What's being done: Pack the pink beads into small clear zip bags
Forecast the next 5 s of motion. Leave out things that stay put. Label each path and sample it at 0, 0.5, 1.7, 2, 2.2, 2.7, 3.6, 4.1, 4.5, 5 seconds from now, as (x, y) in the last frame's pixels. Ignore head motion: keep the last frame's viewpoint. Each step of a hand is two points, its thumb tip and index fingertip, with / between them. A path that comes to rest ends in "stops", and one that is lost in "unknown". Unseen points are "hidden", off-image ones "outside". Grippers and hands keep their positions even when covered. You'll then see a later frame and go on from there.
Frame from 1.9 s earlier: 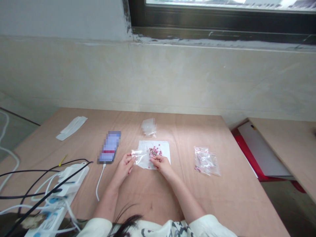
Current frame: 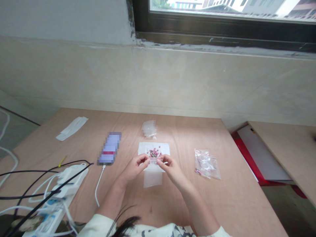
small clear zip bag: (153, 174) (154, 172) (146, 124) (147, 128) (149, 128) stops
small clear zip bag: hidden hidden hidden hidden hidden (201, 155) (154, 167) (150, 174) (150, 166) (155, 167)
left hand: (151, 160)/(149, 165) (155, 157)/(153, 162) (132, 149)/(134, 151) (130, 151)/(131, 153) (131, 150)/(133, 152) (133, 155)/(134, 157) (156, 163)/(158, 165) (154, 179)/(151, 180) (148, 163)/(144, 168) (151, 173)/(150, 177)
right hand: (158, 160)/(158, 163) (158, 157)/(158, 160) (148, 125)/(149, 128) (151, 128)/(155, 124) (153, 127)/(154, 125) (196, 155)/(202, 154) (158, 172)/(152, 161) (150, 173)/(152, 181) (157, 166)/(161, 172) (156, 166)/(154, 165)

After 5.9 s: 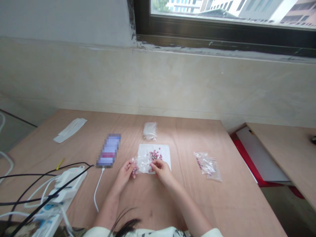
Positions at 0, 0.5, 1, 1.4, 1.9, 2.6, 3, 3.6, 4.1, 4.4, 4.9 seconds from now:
small clear zip bag: (143, 164) (142, 164) (142, 162) (143, 161) (143, 160) (143, 161) (144, 161) (143, 161) (144, 161) (145, 165) (151, 175)
left hand: (137, 163)/(136, 165) (137, 165)/(136, 163) (140, 164)/(137, 162) (140, 162)/(140, 164) (141, 162)/(140, 164) (139, 164)/(138, 162) (139, 164)/(137, 160) (140, 165)/(137, 158) (143, 163)/(141, 166) (143, 167)/(141, 170) (148, 163)/(148, 165)
right hand: (150, 163)/(151, 167) (151, 164)/(152, 167) (151, 163)/(152, 166) (152, 163)/(153, 165) (153, 163)/(153, 163) (153, 163)/(153, 163) (154, 162)/(153, 163) (154, 163)/(153, 163) (154, 163)/(153, 164) (154, 165)/(156, 167) (159, 166)/(155, 162)

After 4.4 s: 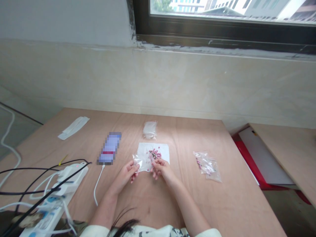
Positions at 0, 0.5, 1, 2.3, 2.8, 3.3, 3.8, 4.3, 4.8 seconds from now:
small clear zip bag: (143, 163) (149, 172) (147, 173) (153, 169) (158, 164) (163, 159) (167, 169) (152, 165) (154, 165)
left hand: (141, 165)/(139, 168) (146, 161)/(147, 163) (146, 159)/(146, 162) (129, 134)/(129, 131) (115, 115)/(111, 113) (121, 115)/(122, 115) (147, 158)/(148, 158) (154, 151)/(154, 153) (151, 157)/(150, 160)
right hand: (153, 163)/(154, 165) (157, 164)/(153, 160) (156, 158)/(157, 162) (161, 155)/(162, 159) unknown

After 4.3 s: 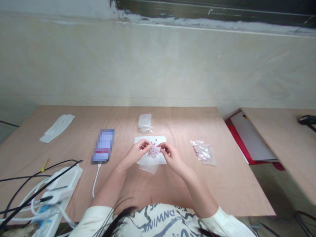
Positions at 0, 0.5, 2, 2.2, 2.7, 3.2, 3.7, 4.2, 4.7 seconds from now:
small clear zip bag: (151, 159) (152, 159) (154, 165) (155, 163) (147, 129) (145, 122) stops
small clear zip bag: hidden hidden (201, 151) (201, 151) (201, 151) (201, 151) (199, 151) (160, 162) (151, 174)
left hand: (151, 146)/(151, 147) (149, 152)/(148, 155) (150, 156)/(149, 160) (149, 153)/(148, 158) (131, 150)/(134, 152) (132, 151)/(133, 154) (136, 160)/(138, 162) (155, 162)/(155, 163) (157, 179)/(153, 181)
right hand: (161, 150)/(158, 149) (159, 151)/(160, 154) (160, 153)/(159, 158) (159, 149)/(157, 155) (151, 133)/(153, 138) (168, 125)/(172, 121) (204, 152)/(202, 151) (168, 161)/(164, 161) (152, 172)/(155, 180)

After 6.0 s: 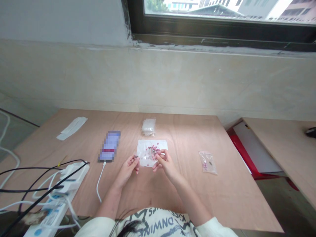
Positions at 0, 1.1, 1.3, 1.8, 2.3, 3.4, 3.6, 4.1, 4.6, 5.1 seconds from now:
small clear zip bag: (147, 156) (142, 158) (144, 156) (145, 156) (146, 155) (146, 157) (146, 157) (150, 160) (150, 167) (153, 161)
left hand: (140, 159)/(139, 160) (137, 157)/(135, 160) (138, 156)/(136, 160) (140, 153)/(138, 157) (140, 151)/(138, 155) (146, 151)/(144, 151) (147, 150)/(144, 151) (145, 156)/(145, 156) (147, 155)/(146, 159) (149, 152)/(149, 155)
right hand: (156, 155)/(158, 155) (151, 158)/(152, 160) (151, 157)/(153, 160) (153, 157)/(154, 160) (153, 156)/(153, 159) (153, 155)/(153, 159) (153, 155)/(152, 159) (160, 150)/(159, 153) (159, 157)/(159, 160) (159, 151)/(161, 155)

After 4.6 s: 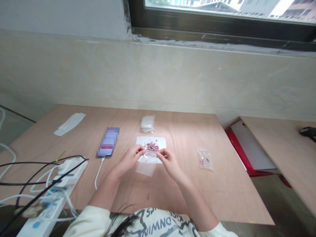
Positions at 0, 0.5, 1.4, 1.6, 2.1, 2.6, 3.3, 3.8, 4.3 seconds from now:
small clear zip bag: (148, 163) (151, 157) (153, 156) (155, 159) (154, 160) (153, 163) (149, 123) (146, 122) (146, 122)
small clear zip bag: (205, 159) (205, 159) (205, 159) (205, 159) (205, 159) (205, 159) (205, 159) (205, 159) (188, 152)
left hand: (146, 151)/(145, 155) (148, 148)/(147, 151) (149, 148)/(148, 152) (153, 150)/(150, 155) (148, 150)/(148, 155) (148, 153)/(149, 157) (134, 147)/(138, 148) (133, 150)/(136, 152) (143, 156)/(146, 157)
right hand: (157, 153)/(157, 156) (157, 147)/(159, 151) (154, 148)/(155, 149) (154, 150)/(157, 152) (157, 151)/(158, 154) (159, 152)/(160, 155) (152, 123)/(154, 124) (173, 132)/(177, 128) (190, 155)/(187, 149)

